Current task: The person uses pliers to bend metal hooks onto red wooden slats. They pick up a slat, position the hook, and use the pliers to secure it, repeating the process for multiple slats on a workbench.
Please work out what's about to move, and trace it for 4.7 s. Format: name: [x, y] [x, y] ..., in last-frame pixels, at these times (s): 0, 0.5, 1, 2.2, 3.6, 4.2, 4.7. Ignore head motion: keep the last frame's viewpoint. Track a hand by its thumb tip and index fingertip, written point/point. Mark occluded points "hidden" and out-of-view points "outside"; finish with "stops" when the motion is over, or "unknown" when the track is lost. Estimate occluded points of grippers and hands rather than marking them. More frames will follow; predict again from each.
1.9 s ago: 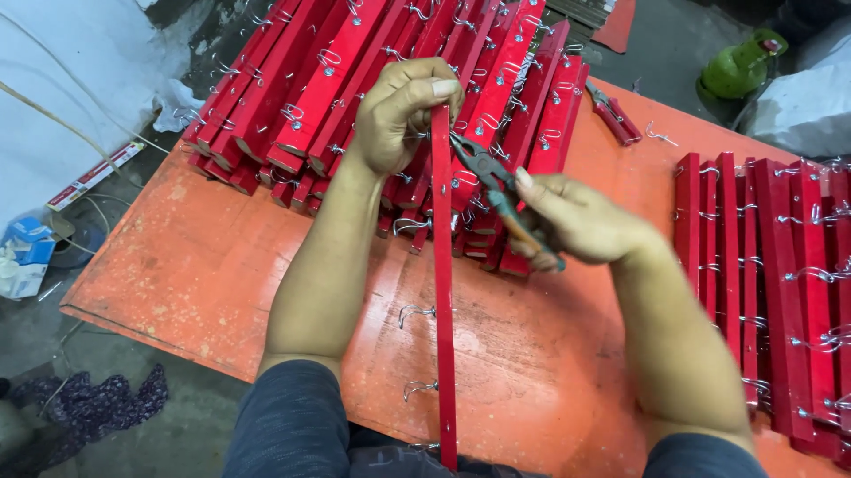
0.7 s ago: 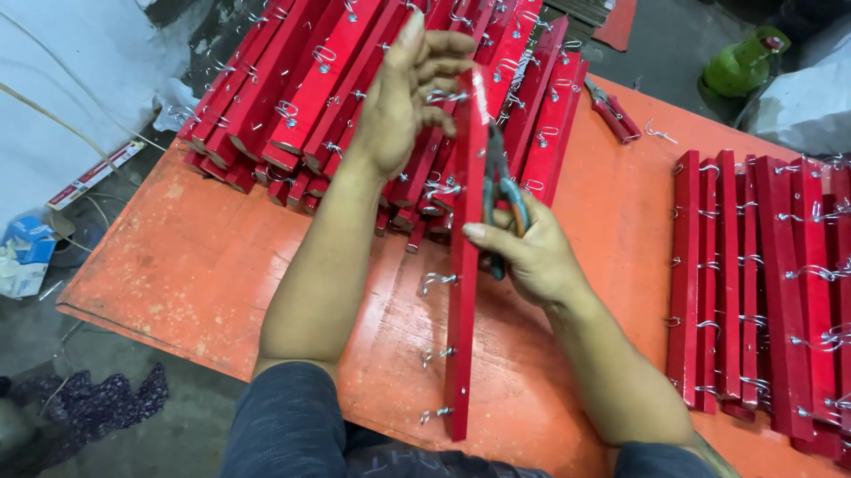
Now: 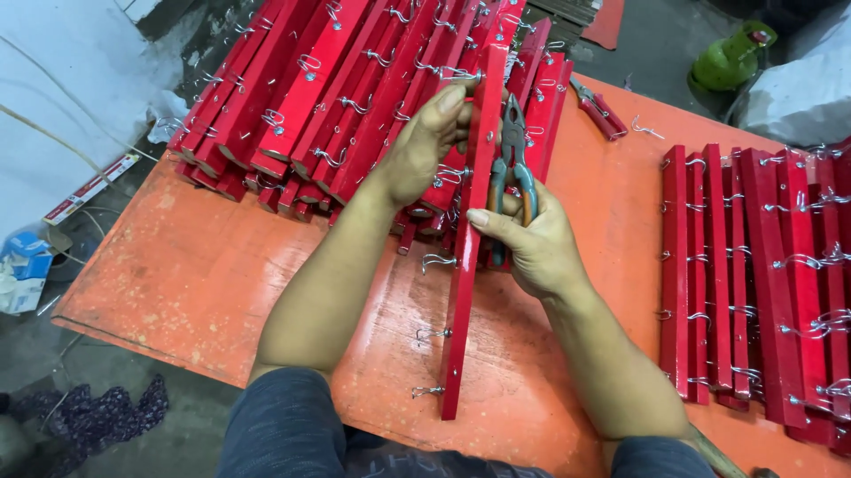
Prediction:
red wooden slat with metal hooks: [472, 232] [462, 242] [460, 240] [451, 233] [447, 177] [479, 145] [488, 143]
pliers with teal handles: [512, 166] [514, 172] [541, 208] [529, 208] [474, 207] [509, 150] [515, 164]
left hand: [456, 96]/[496, 122] [484, 131]/[497, 103] [495, 151]/[503, 108] [482, 140]/[478, 108] [392, 43]/[445, 50] [460, 110]/[492, 67] [481, 132]/[504, 87]
right hand: [470, 214]/[485, 183] [499, 195]/[496, 190] [560, 218]/[546, 246] [534, 187]/[542, 241] [445, 248]/[450, 221] [467, 198]/[484, 176] [467, 214]/[498, 194]

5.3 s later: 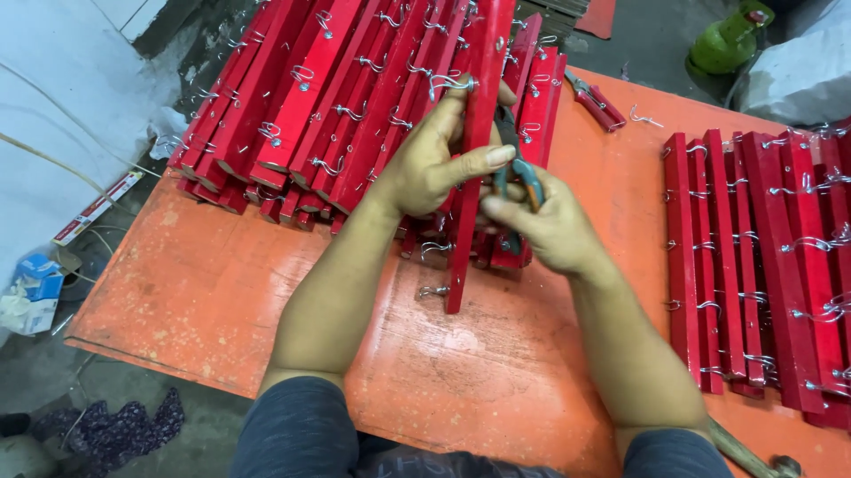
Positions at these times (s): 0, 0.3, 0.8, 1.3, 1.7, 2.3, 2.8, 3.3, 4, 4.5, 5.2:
red wooden slat with metal hooks: [477, 139] [470, 138] [453, 136] [450, 138] [451, 142] [452, 145] [449, 152] [473, 156] [571, 188] [603, 194] [499, 185]
pliers with teal handles: [513, 170] [546, 190] [527, 189] [532, 181] [500, 223] [492, 225] [515, 201] [517, 157] [584, 149] [659, 152] [534, 190]
left hand: [506, 153]/[513, 104] [500, 143]/[509, 102] [475, 114]/[486, 97] [472, 114]/[485, 103] [470, 112]/[470, 109] [467, 105]/[473, 116] [455, 85]/[466, 97] [454, 74]/[462, 78] [495, 195]/[513, 148] [556, 230]/[541, 173] [484, 274]/[468, 222]
right hand: [486, 203]/[493, 189] [552, 199]/[549, 219] [534, 196]/[534, 217] [530, 185]/[558, 207] [515, 194]/[514, 265] [500, 234]/[478, 253] [517, 206]/[513, 241] [502, 194]/[494, 159] [605, 161]/[548, 166] [628, 228]/[599, 149] [500, 220]/[516, 227]

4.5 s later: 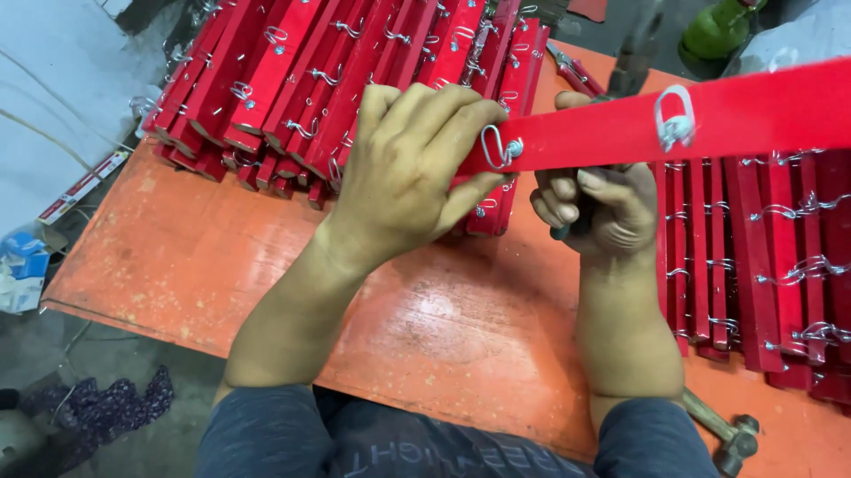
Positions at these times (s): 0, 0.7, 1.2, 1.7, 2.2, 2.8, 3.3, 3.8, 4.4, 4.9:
red wooden slat with metal hooks: [558, 139] [467, 141] [430, 177] [424, 183] [424, 183] [418, 175] [428, 163] [415, 167] [422, 171] [423, 172]
pliers with teal handles: [614, 100] [502, 147] [459, 162] [447, 156] [455, 156] [450, 151] [463, 145] [479, 142] [505, 159] [511, 151]
left hand: [511, 171]/[496, 114] [451, 228]/[438, 180] [406, 141]/[395, 141] [395, 143]/[383, 150] [398, 143]/[388, 148] [370, 104]/[397, 95] [425, 123]/[441, 96] [437, 151]/[433, 103] [448, 159]/[438, 121] [448, 161]/[441, 118]
right hand: [584, 175]/[560, 101] [469, 177]/[486, 185] [432, 205]/[447, 200] [421, 202]/[430, 191] [421, 197]/[428, 180] [421, 195]/[427, 176] [431, 193]/[436, 171] [474, 167]/[475, 179] [515, 170]/[512, 195] [517, 160]/[535, 190]

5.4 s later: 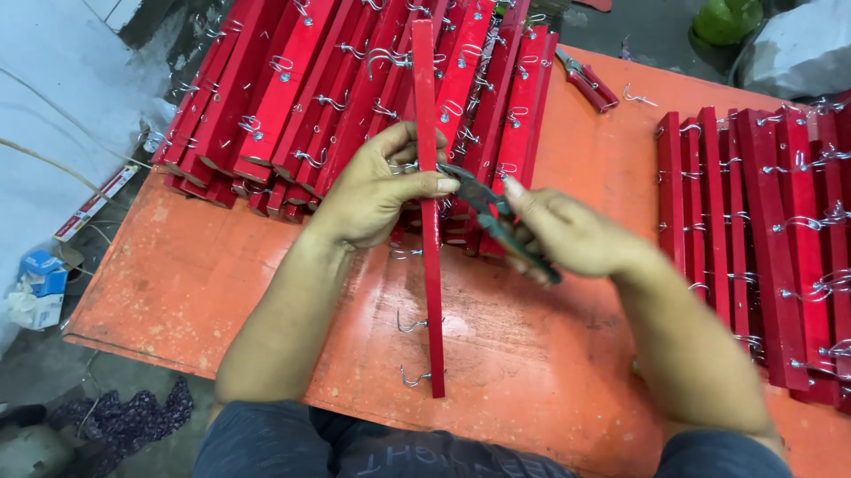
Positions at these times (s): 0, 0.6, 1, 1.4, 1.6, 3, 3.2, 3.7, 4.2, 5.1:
red wooden slat with metal hooks: [429, 210] [426, 210] [430, 203] [439, 203] [431, 213] [415, 233] [422, 229] [406, 239] [399, 244] [412, 238]
pliers with teal handles: [495, 219] [467, 231] [480, 196] [463, 177] [456, 186] [440, 201] [442, 198] [430, 205] [426, 210] [435, 194]
left hand: [454, 183]/[443, 135] [448, 173]/[437, 130] [460, 163]/[444, 119] [383, 102]/[379, 76] [348, 78]/[356, 57] [354, 101]/[336, 117] [318, 85]/[327, 71] [323, 91]/[361, 74] [356, 104]/[377, 77] [394, 115]/[379, 76]
right hand: [508, 189]/[506, 257] [463, 225]/[457, 253] [459, 224]/[459, 212] [433, 225]/[440, 196] [430, 238]/[433, 204] [413, 260]/[423, 230] [417, 253]/[420, 220] [405, 264]/[407, 223] [396, 272]/[408, 238] [416, 263]/[422, 224]

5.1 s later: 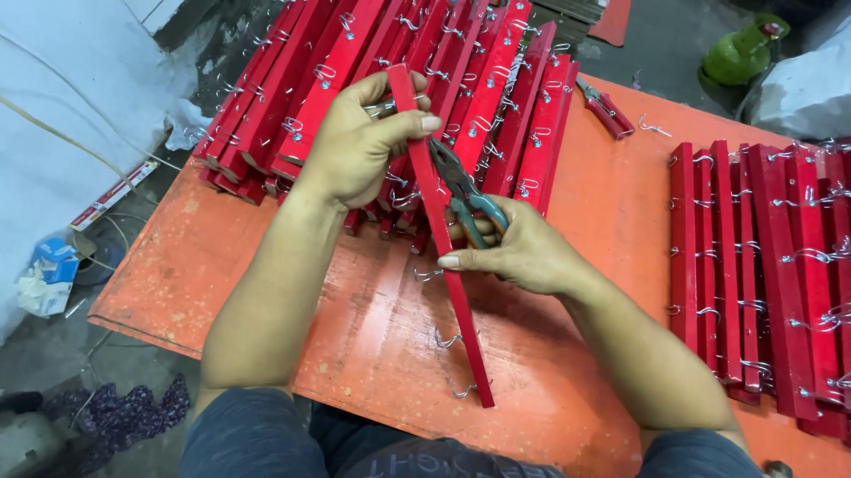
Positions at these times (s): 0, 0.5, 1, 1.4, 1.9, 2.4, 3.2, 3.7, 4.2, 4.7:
red wooden slat with metal hooks: [441, 239] [448, 238] [451, 236] [453, 237] [450, 237] [438, 238] [431, 212] [464, 219] [496, 187] [437, 117]
pliers with teal handles: [465, 199] [533, 120] [521, 102] [527, 93] [525, 96] [460, 162] [471, 221] [524, 208] [562, 136] [487, 55]
left hand: [436, 122]/[424, 86] [445, 121]/[435, 81] [449, 123]/[439, 77] [451, 123]/[440, 77] [447, 124]/[439, 76] [425, 119]/[417, 83] [380, 72]/[387, 46] [377, 173]/[379, 121] [416, 231]/[411, 206] [386, 186]/[365, 184]
right hand: [443, 263]/[451, 228] [547, 131]/[529, 134] [524, 105]/[531, 136] [527, 102]/[509, 108] [506, 104]/[554, 125] [470, 131]/[477, 211] [458, 268]/[458, 237] [511, 258]/[529, 246] [567, 182]/[571, 158] [475, 91]/[480, 74]

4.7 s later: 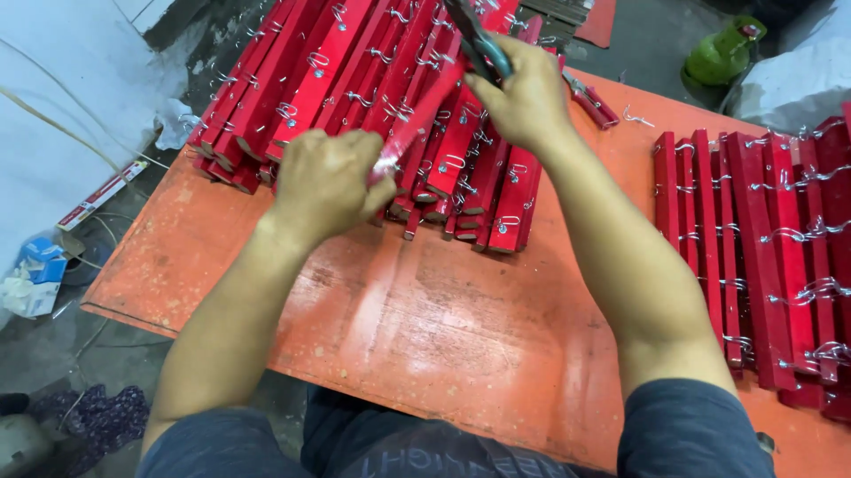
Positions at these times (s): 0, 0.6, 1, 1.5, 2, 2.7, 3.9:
red wooden slat with metal hooks: [432, 100] [332, 57] [334, 57] [338, 58] [365, 57] stops
pliers with teal handles: [479, 42] [392, 41] [426, 65] [543, 147] [712, 222] [709, 226] [732, 199]
red wooden slat with metal hooks: [666, 219] [666, 219] [666, 219] [666, 219] [666, 219] [678, 243] [673, 228]
left hand: [383, 169]/[362, 166] [348, 110]/[323, 103] [359, 113]/[329, 102] [381, 108]/[350, 91] [627, 231]/[609, 217] [685, 258]/[657, 257] [652, 243]/[643, 255]
right hand: [468, 77]/[473, 61] [376, 78]/[378, 55] [404, 99]/[406, 79] [518, 169]/[528, 177] [698, 249]/[710, 241] [704, 248]/[704, 238] [707, 191]/[693, 198]

